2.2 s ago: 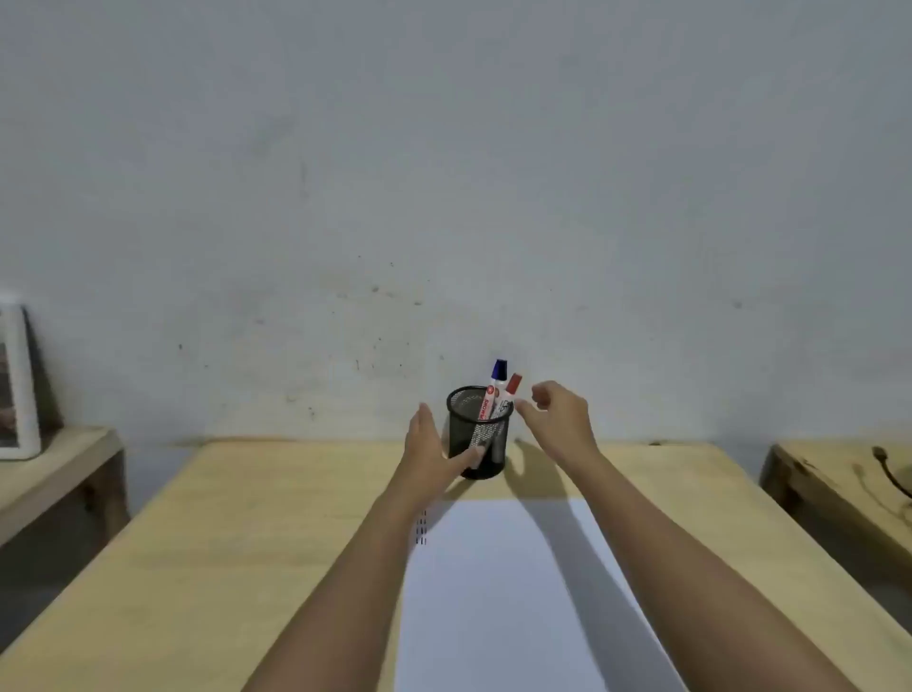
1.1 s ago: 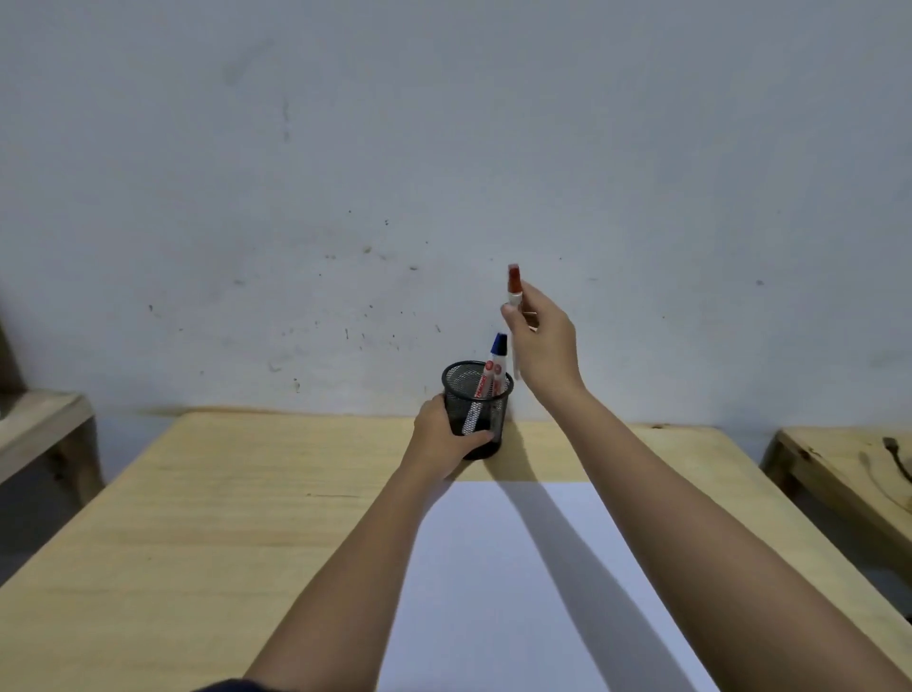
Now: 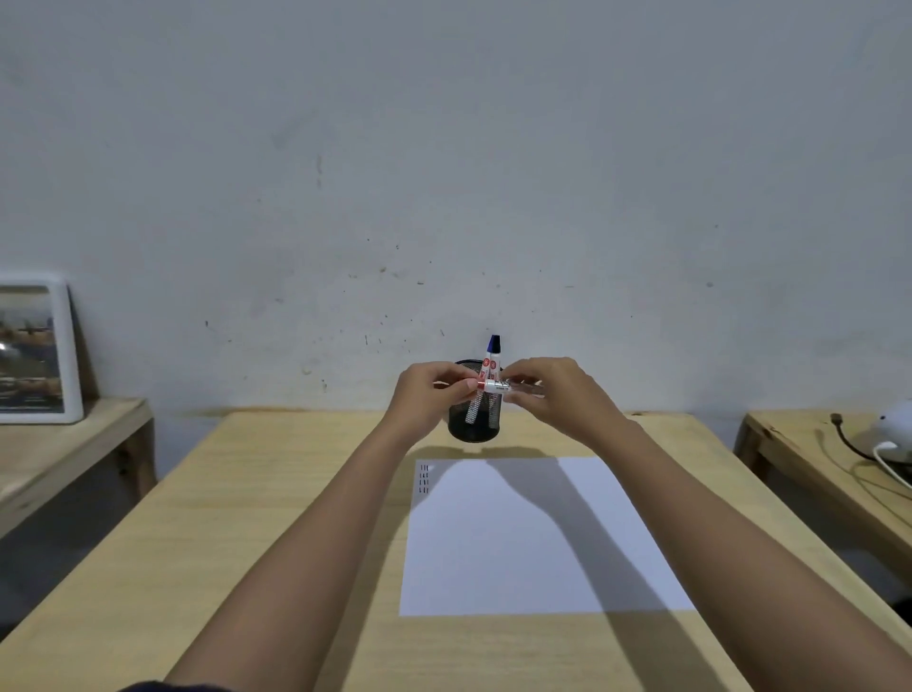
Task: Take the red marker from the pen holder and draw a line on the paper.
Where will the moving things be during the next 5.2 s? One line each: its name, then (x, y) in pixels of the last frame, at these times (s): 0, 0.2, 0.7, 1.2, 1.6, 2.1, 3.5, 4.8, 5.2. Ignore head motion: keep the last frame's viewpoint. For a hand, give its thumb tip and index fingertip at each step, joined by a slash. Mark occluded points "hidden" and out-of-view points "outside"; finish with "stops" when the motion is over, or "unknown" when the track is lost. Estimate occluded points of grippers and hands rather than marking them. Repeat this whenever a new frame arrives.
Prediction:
red marker: (496, 387) (509, 382) (521, 369) (520, 385) (500, 381) (516, 407) (478, 449) (455, 453) (456, 453)
red marker cap: (479, 385) (467, 382) (474, 376) (476, 398) (456, 402) hidden (386, 472) stops
left hand: (474, 384)/(480, 381) (460, 381)/(465, 377) (470, 380)/(477, 373) (474, 403)/(480, 397) (447, 409)/(450, 400) (381, 466)/(389, 463) (424, 524)/(423, 513) (422, 532)/(415, 492) (422, 532)/(416, 493)
right hand: (507, 396)/(498, 384) (519, 391)/(529, 378) (528, 366)/(532, 363) (519, 379)/(513, 380) (497, 375)/(489, 373) (509, 402)/(509, 402) (455, 457)/(467, 445) (430, 469)/(441, 458) (432, 469)/(443, 460)

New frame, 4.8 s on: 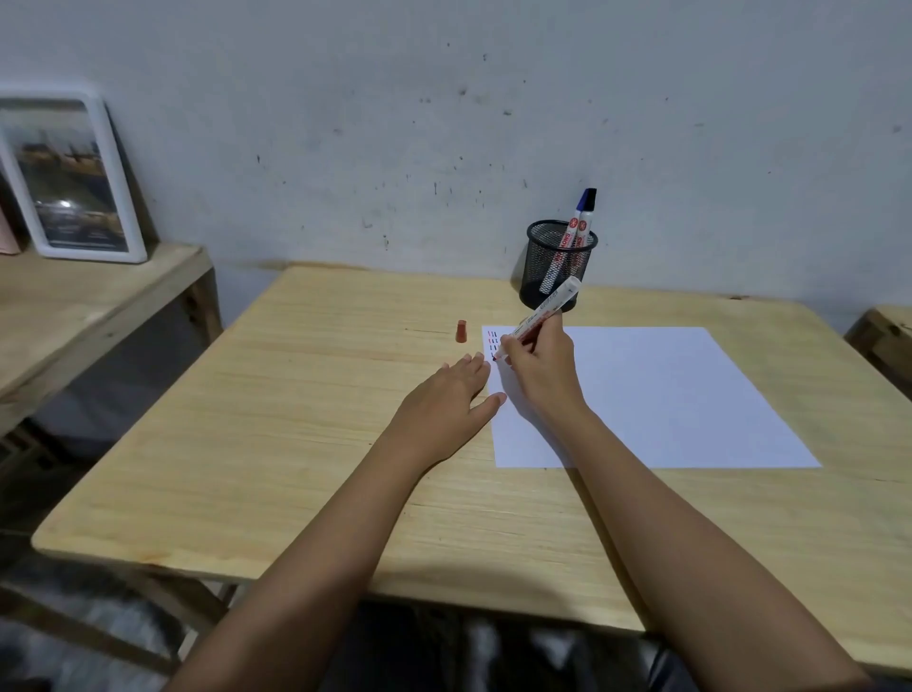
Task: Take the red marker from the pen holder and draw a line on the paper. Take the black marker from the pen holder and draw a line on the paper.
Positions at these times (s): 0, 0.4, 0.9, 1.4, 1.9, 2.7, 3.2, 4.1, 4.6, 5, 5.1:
red marker: (542, 315) (543, 315) (584, 301) (662, 281) (659, 280) (652, 245) (642, 239) (654, 154) (607, 206) (596, 215) (595, 215)
red marker cap: (462, 331) (462, 331) (462, 331) (464, 319) (466, 308) (570, 248) (565, 230) (680, 122) (615, 191) (601, 203) (600, 203)
left hand: (501, 391)/(491, 354) (501, 391)/(491, 355) (504, 391)/(493, 353) (469, 323)/(469, 303) (475, 315)/(474, 314) (563, 253)/(563, 241) (559, 234)/(561, 219) (563, 274)/(522, 238) (578, 279)/(542, 246) stops
right hand: (511, 331)/(524, 320) (513, 331)/(527, 322) (556, 301)/(562, 306) (632, 279)/(631, 279) (648, 279)/(645, 282) (642, 247)/(649, 247) (628, 252)/(626, 246) (618, 187)/(634, 173) (584, 228)/(594, 234) (580, 228)/(599, 230) (578, 221)/(595, 228)

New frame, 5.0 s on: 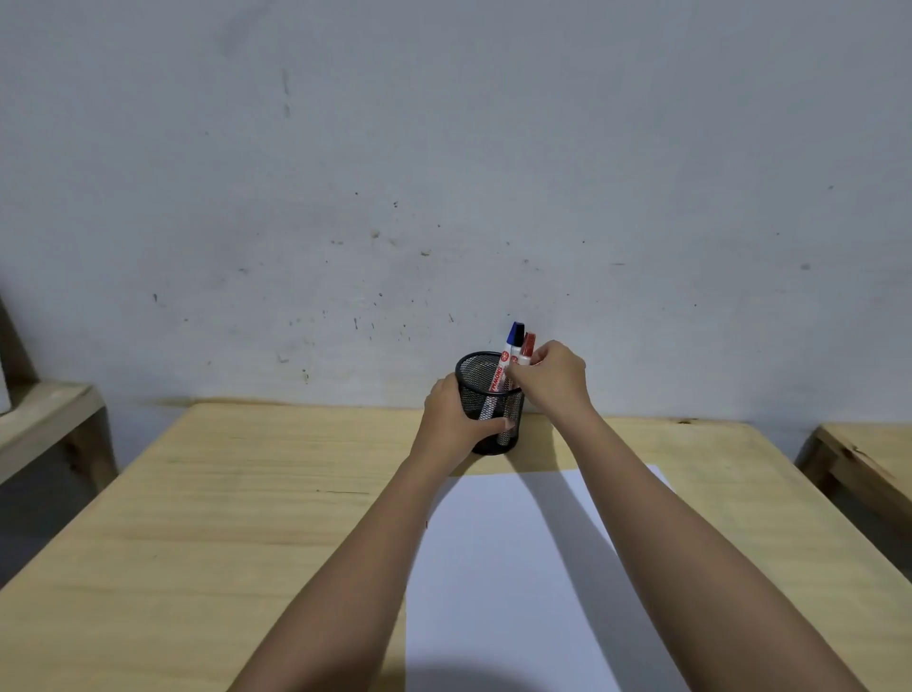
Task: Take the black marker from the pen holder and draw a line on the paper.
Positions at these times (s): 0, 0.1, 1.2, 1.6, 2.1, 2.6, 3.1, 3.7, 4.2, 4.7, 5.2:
red marker: (522, 362) (522, 362) (514, 396) stops
black marker: (516, 352) (516, 352) (530, 313) (509, 389) (550, 376) (562, 379) (633, 361) (529, 433) (534, 438) (529, 432) (490, 463)
black marker cap: (520, 332) (520, 332) (517, 303) (505, 340) (489, 392) (499, 408) (380, 422) (393, 494) (394, 490) (395, 486) (390, 500)
left hand: (512, 421)/(478, 384) (514, 423)/(479, 384) (488, 375)/(458, 352) (499, 403)/(504, 399) (488, 398)/(494, 385) (494, 413)/(494, 395) (372, 418)/(382, 427) (384, 508)/(394, 495) (385, 497)/(399, 487) (402, 495)/(392, 466) (411, 583)/(403, 589)
right hand: (512, 364)/(530, 370) (509, 356)/(526, 368) (556, 325)/(533, 296) (529, 404)/(517, 398) (591, 395)/(601, 389) (577, 389)/(571, 394) (646, 374)/(650, 369) (528, 439)/(531, 446) (522, 452)/(534, 450) (505, 464)/(519, 447) (461, 492)/(484, 483)

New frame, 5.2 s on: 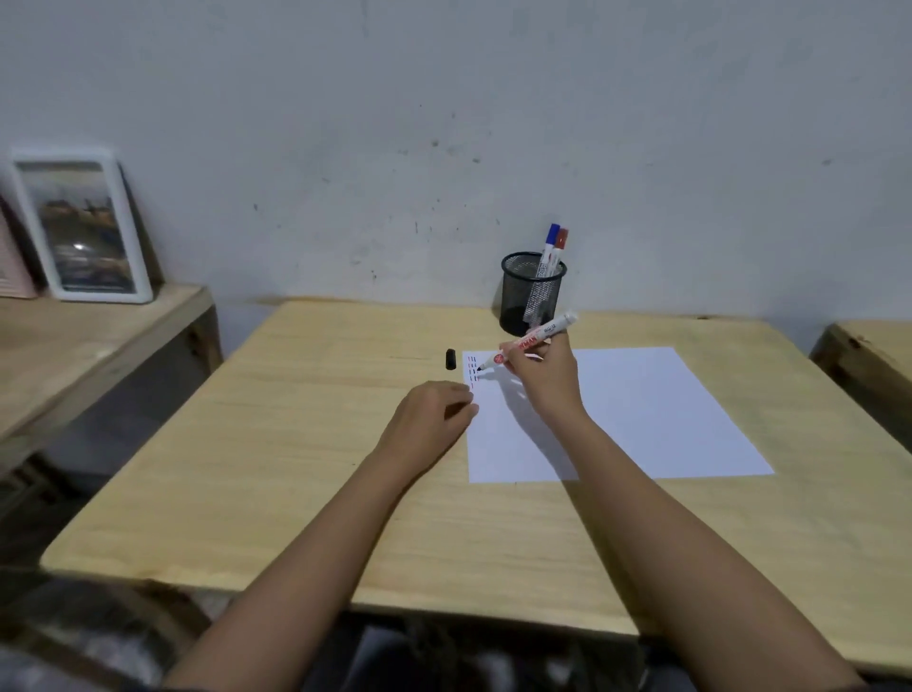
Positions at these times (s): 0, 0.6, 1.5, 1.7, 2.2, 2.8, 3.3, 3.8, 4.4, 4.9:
black marker: (529, 342) (520, 331) (513, 341) (513, 340) (513, 339) (595, 318) (607, 330) (597, 306) (593, 304) (582, 300)
black marker cap: (450, 360) (450, 360) (450, 360) (450, 360) (450, 360) (450, 360) (453, 354) (505, 307) (530, 309) (523, 295)
left hand: (470, 405)/(462, 415) (475, 405)/(474, 393) (475, 405)/(474, 394) (476, 405)/(475, 396) (476, 404)/(474, 388) (481, 404)/(471, 389) (459, 355)/(460, 345) (502, 312)/(499, 300) (528, 310)/(529, 299) (518, 296)/(518, 284)
right hand: (508, 343)/(526, 338) (497, 331)/(504, 342) (489, 355)/(499, 354) (487, 355)/(498, 354) (489, 356)/(500, 356) (571, 318)/(567, 325) (587, 327)/(592, 329) (573, 306)/(580, 306) (571, 306)/(577, 306) (577, 303)/(580, 295)

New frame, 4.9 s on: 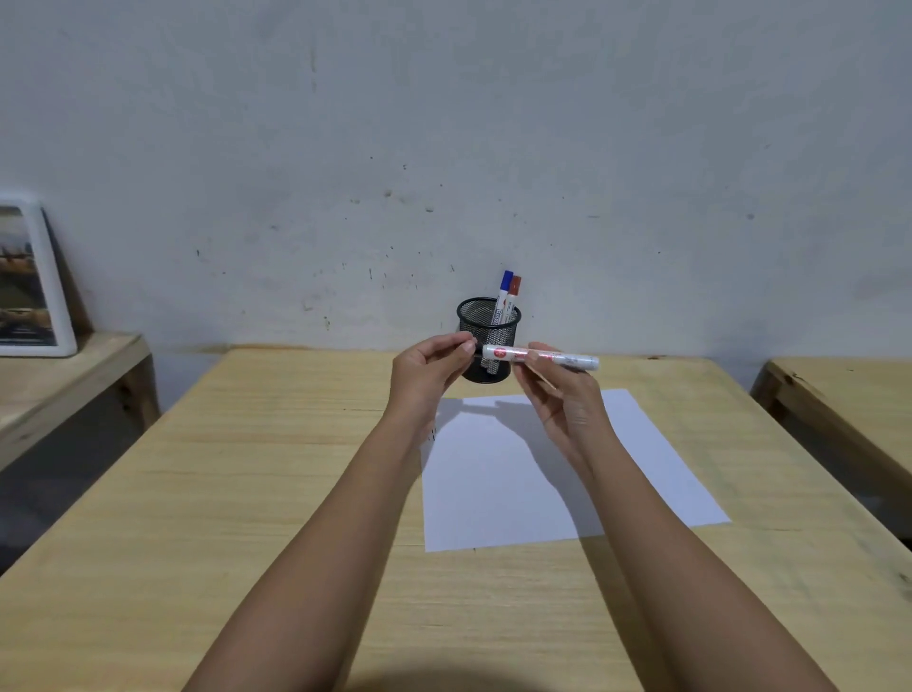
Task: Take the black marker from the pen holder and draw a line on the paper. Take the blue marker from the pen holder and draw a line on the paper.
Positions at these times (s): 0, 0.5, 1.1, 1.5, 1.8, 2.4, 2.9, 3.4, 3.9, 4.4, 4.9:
black marker: (533, 357) (500, 355) (537, 274) (518, 294) (512, 301) (510, 319) stops
blue marker: (499, 310) (499, 310) (499, 310) (499, 310) (499, 310) (491, 313) (502, 252) (541, 283) (510, 332) (516, 321) (536, 337)
black marker cap: (476, 350) (480, 316) (561, 241) (527, 271) (516, 282) (516, 289) stops
blue marker cap: (506, 280) (506, 280) (506, 280) (506, 280) (506, 280) (501, 280) (519, 216) (529, 243) (498, 331) (461, 323) (486, 344)
left hand: (471, 349)/(471, 336) (486, 306)/(482, 292) (505, 352)/(463, 322) (507, 347)/(474, 324) (506, 348)/(476, 324) (506, 348)/(478, 322) (509, 348)/(480, 321) (478, 289)/(460, 269) (492, 324)/(494, 325) (452, 319)/(457, 316) (486, 349)/(484, 337)
right hand: (529, 355)/(532, 348) (499, 373)/(497, 362) (528, 274)/(537, 274) (504, 311)/(514, 308) (510, 316)/(521, 310) (488, 295)/(495, 294) (505, 231)/(509, 230) (534, 267)/(530, 248) (521, 340)/(513, 341) (549, 313)/(561, 308) (544, 329)/(532, 332)

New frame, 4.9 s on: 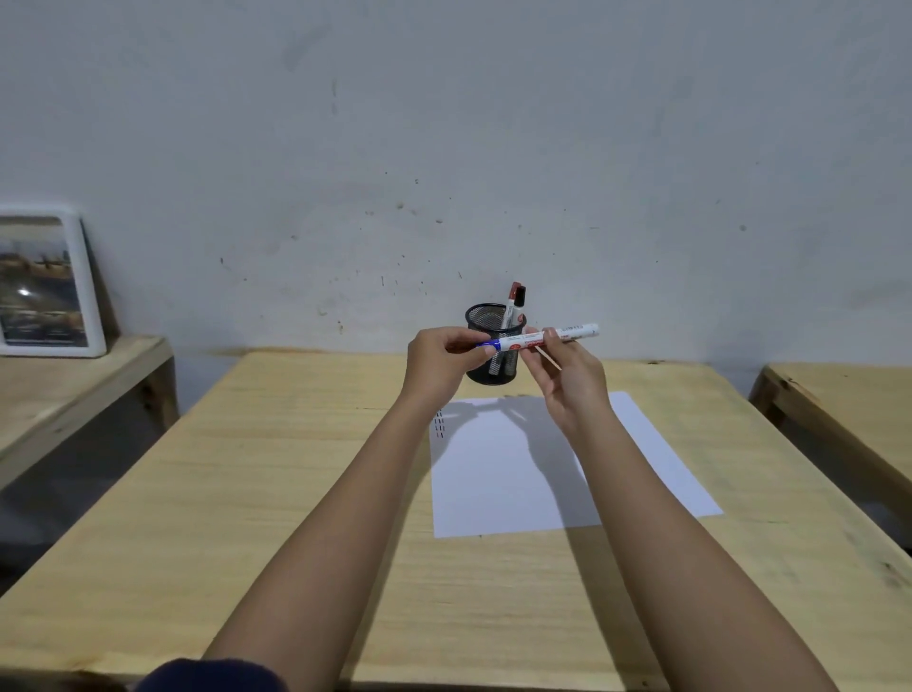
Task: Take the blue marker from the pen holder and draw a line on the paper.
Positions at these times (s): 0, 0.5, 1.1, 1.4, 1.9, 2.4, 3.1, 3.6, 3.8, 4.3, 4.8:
blue marker: (539, 338) (605, 340) (544, 365) (541, 367) (551, 360) (514, 381) (488, 387) (484, 390) (483, 391) (482, 391) (549, 365)
blue marker cap: (492, 345) (429, 364) (412, 392) (412, 398) (420, 401) stops
left hand: (492, 349)/(489, 338) (427, 365)/(429, 364) (400, 404)/(417, 397) (404, 406)/(414, 398) (409, 402)/(398, 384) (437, 460)/(435, 462) (437, 457)/(434, 437) stops
right hand: (546, 331)/(535, 334) (604, 336)/(600, 335) (546, 360)/(538, 361) (541, 360)/(533, 361) (552, 353)/(548, 353) (498, 387)/(515, 375) (455, 405)/(463, 394) (453, 409)/(460, 403) (452, 409)/(459, 405) (452, 413)/(459, 409) (524, 363)/(523, 363)

